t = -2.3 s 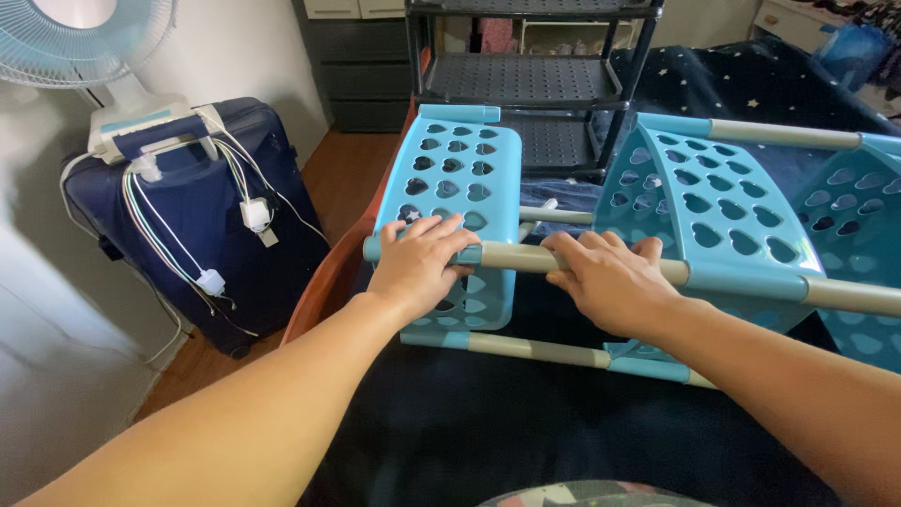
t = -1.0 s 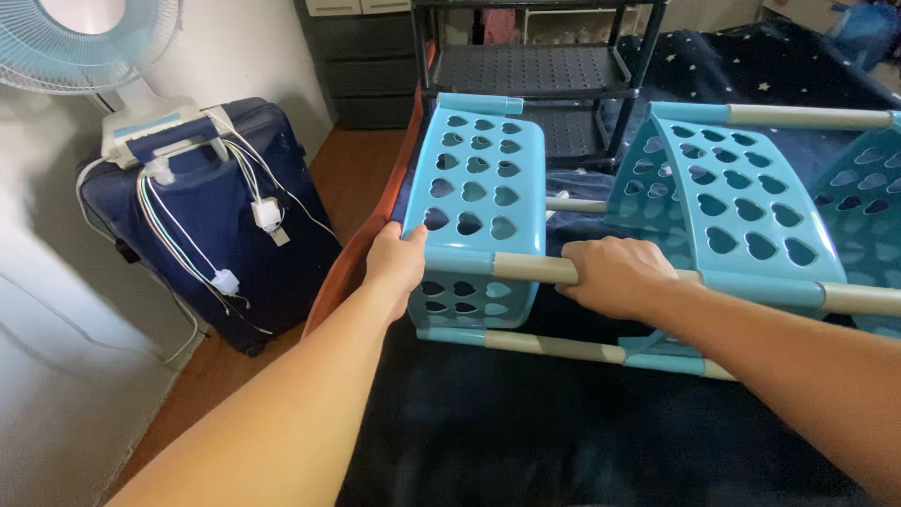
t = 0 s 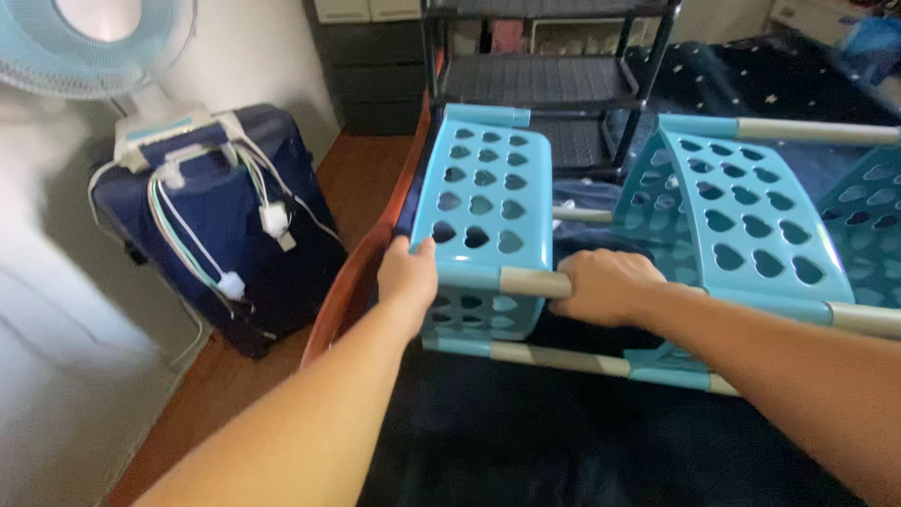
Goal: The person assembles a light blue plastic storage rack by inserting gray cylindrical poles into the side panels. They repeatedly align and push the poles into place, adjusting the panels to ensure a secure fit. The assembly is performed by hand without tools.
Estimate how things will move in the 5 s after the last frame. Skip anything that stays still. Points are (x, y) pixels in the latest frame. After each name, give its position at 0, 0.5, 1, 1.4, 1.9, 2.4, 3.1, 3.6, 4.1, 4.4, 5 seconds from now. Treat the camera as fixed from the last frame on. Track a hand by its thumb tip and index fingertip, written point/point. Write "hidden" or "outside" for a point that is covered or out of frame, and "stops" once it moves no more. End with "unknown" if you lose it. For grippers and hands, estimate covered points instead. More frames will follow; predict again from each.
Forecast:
light blue plastic basket rack: (704, 237) (691, 233) (687, 236) (684, 230) (689, 232) (689, 230) (690, 233) (690, 236) (694, 231) (693, 234) (713, 234)
left hand: (428, 239)/(419, 247) (433, 236)/(428, 247) (436, 235)/(433, 249) (432, 237)/(428, 246) (432, 239)/(426, 247) (435, 235)/(429, 242) (433, 239)/(426, 245) (438, 238)/(428, 247) (441, 245)/(424, 251) (477, 260)/(436, 207) (578, 296)/(583, 285)
right hand: (555, 310)/(566, 295) (577, 293)/(574, 282) (571, 291)/(565, 268) (564, 288)/(571, 281) (560, 312)/(558, 299) (568, 297)/(560, 269) (588, 320)/(576, 306) (571, 306)/(574, 274) (587, 336)/(595, 323) (587, 306)/(585, 279) (602, 311)/(614, 300)

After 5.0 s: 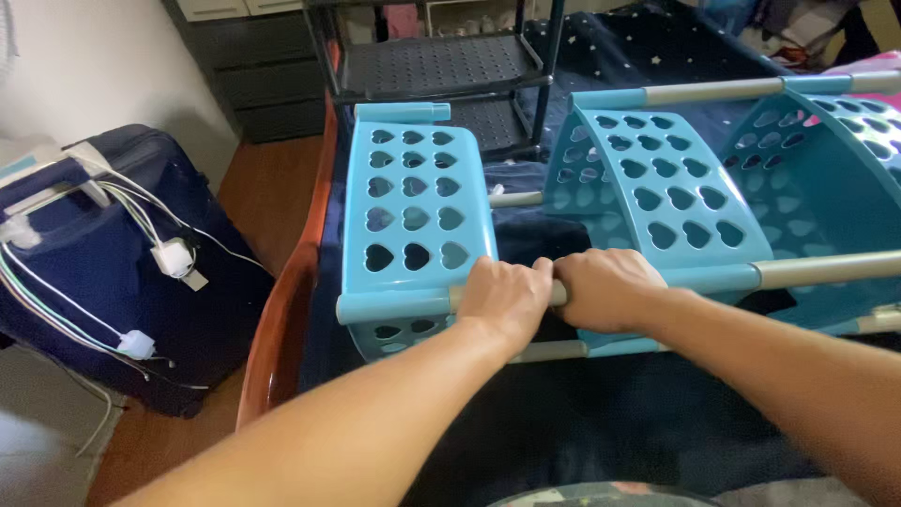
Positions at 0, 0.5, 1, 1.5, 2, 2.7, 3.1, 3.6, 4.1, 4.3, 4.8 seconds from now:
light blue plastic basket rack: (648, 211) (656, 211) (644, 215) (638, 208) (633, 212) (626, 213) (629, 212) (631, 213) (634, 216) (629, 216) (624, 212)
left hand: (529, 293)/(533, 281) (545, 284)/(544, 274) (529, 327)/(548, 258) (381, 234)/(344, 243) (382, 244)/(350, 257) (382, 245)/(344, 255) (384, 249)/(350, 261) (388, 245)/(342, 252) (387, 245)/(340, 251) (385, 243)/(347, 255) (384, 244)/(347, 257)
right hand: (557, 306)/(565, 292) (566, 298)/(571, 283) (556, 321)/(577, 312) (557, 317)/(551, 271) (561, 315)/(552, 304) (516, 323)/(534, 308) (520, 350)/(533, 342) (527, 311)/(530, 289) (518, 336)/(523, 314) (521, 327)/(520, 296) (539, 303)/(538, 290)

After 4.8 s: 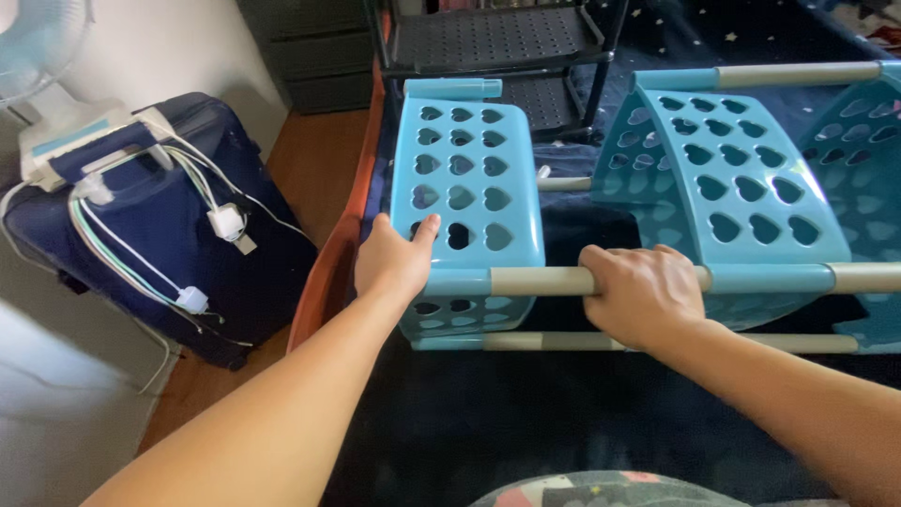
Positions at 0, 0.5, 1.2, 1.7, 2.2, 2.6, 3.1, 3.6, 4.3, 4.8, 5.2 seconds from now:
gray cylindrical pole: (600, 280) (602, 285) (600, 281) (602, 280) (600, 282) (601, 285) (599, 283) (598, 284) (603, 289) (595, 294) (591, 322)
left hand: (438, 219)/(399, 230) (439, 219)/(396, 227) (439, 217)/(397, 228) (436, 218)/(395, 227) (435, 220)/(394, 229) (437, 219)/(394, 227) (437, 218)/(402, 230) (436, 219)/(401, 233) (434, 224)/(399, 237) (430, 229)/(398, 239) (422, 252)/(399, 273)
right hand: (595, 291)/(596, 278) (612, 314)/(602, 305) (595, 297)/(596, 269) (606, 295)/(603, 282) (616, 313)/(604, 298) (605, 301)/(581, 254) (597, 293)/(597, 269) (606, 299)/(596, 289) (613, 314)/(608, 278) (619, 312)/(610, 303) (629, 294)/(618, 260)

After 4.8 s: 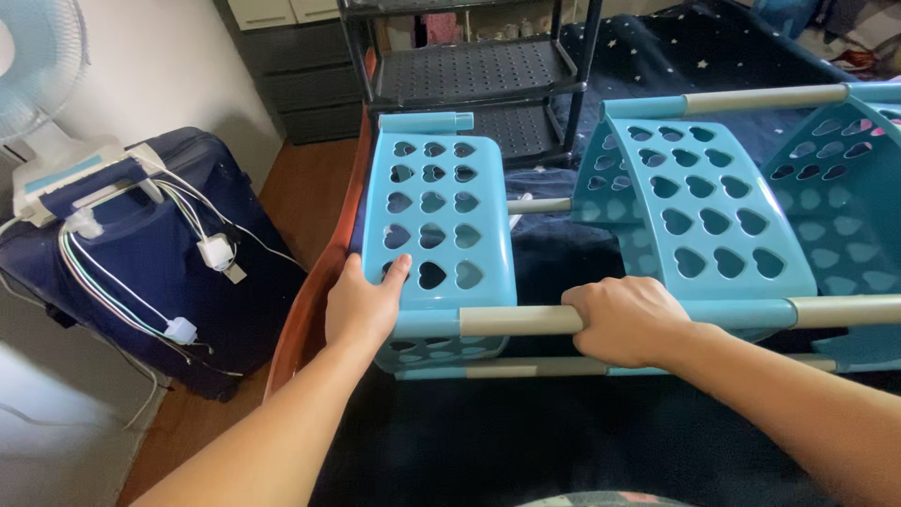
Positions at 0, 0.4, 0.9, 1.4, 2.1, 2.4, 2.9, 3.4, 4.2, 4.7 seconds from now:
light blue plastic basket rack: (673, 228) (679, 227) (690, 233) (688, 231) (690, 199) (668, 215) (671, 240) (658, 239) stops
gray cylindrical pole: (569, 318) (567, 347) (563, 373) (558, 386) (541, 359) (525, 373) (510, 412) (506, 434) stops
left hand: (406, 259)/(377, 269) (398, 282)/(377, 303) (389, 307)/(367, 333) (380, 316)/(387, 326) (317, 133)/(330, 166) (321, 197)/(341, 223) (304, 304)/(302, 304) (258, 263)/(234, 230) (537, 191)/(527, 180) (544, 151)/(549, 151)
right hand: (592, 336)/(584, 327) (598, 318)/(589, 285) (760, 180)/(784, 212) (743, 213)/(768, 223) (770, 201)/(785, 167) (727, 251)/(738, 210) (728, 336)/(750, 307) (681, 292)/(679, 302) (520, 236)/(516, 235) (504, 258)/(503, 258)

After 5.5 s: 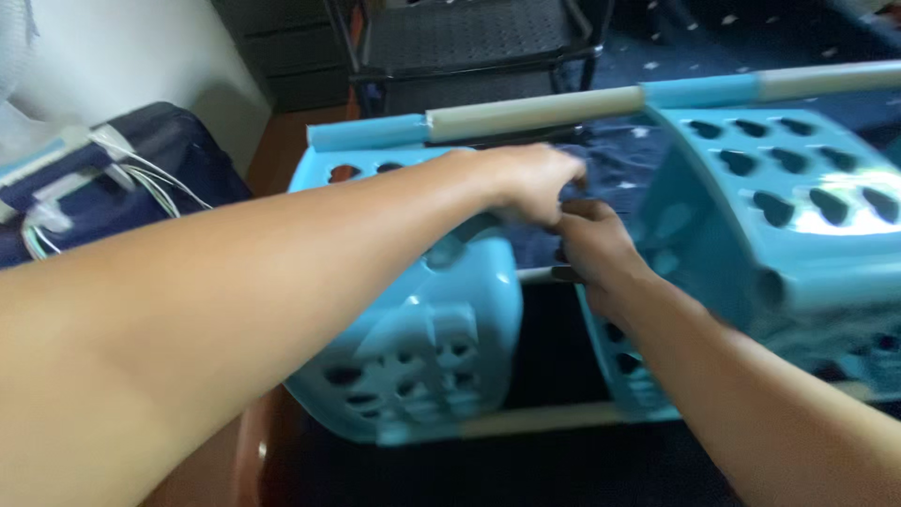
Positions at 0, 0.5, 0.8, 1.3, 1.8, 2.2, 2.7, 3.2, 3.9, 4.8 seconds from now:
light blue plastic basket rack: (760, 253) (760, 253) (760, 253) (809, 226) (798, 237) (828, 233) (833, 248) (834, 243) (845, 246) (817, 250)
gray cylindrical pole: (570, 218) (640, 223) (618, 253) (646, 244) (625, 285) (627, 282) (659, 265) (667, 253) (679, 269) (666, 261)
left hand: (550, 226)/(579, 184) (636, 273)/(646, 169) (647, 267)/(599, 217) (516, 308)/(491, 227) (499, 293)/(483, 236) (499, 307)/(485, 258) (499, 312)/(478, 266) (498, 314)/(482, 267) (492, 315)/(479, 270) (359, 250)/(366, 242)
right hand: (553, 215)/(557, 204) (621, 252)/(623, 183) (661, 302)/(658, 171) (627, 285)/(619, 216) (578, 321)/(544, 248) (596, 323)/(559, 263) (624, 300)/(586, 227) (638, 299)/(609, 223) (648, 306)/(616, 236) (620, 295)/(656, 262)

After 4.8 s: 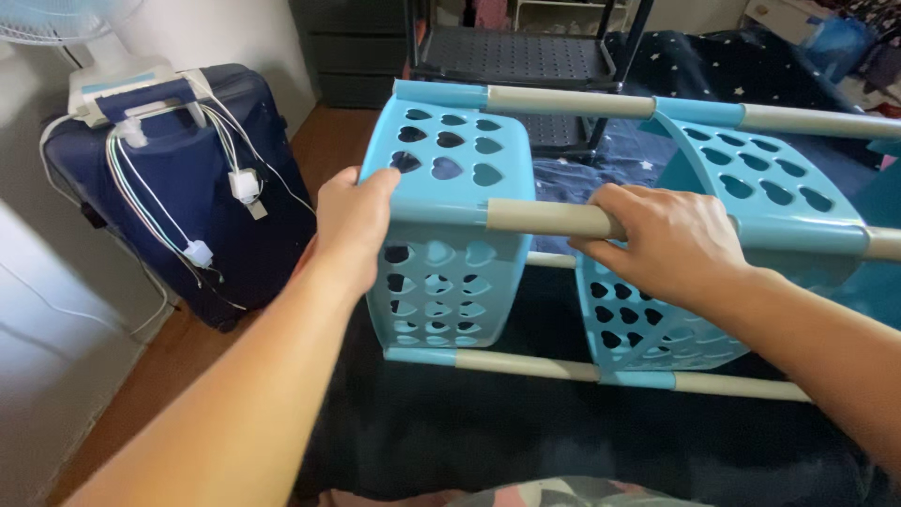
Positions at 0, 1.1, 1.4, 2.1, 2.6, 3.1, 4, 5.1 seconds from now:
gray cylindrical pole: (612, 223) (610, 222) (609, 227) (609, 229) (610, 231) (612, 228) (600, 231) (584, 239)
left hand: (394, 169)/(395, 173) (384, 182)/(395, 189) (386, 183)/(393, 199) (386, 184)/(392, 195) (390, 177)/(379, 182) (519, 259)/(546, 206) (644, 242)/(653, 223) (653, 256)/(657, 252)
right hand: (576, 248)/(607, 231) (578, 241)/(588, 235) (582, 277)/(590, 266) (558, 239)/(570, 234) (563, 276)/(576, 266) (589, 255)/(582, 215) (681, 266)/(711, 172) (685, 268)/(713, 190)

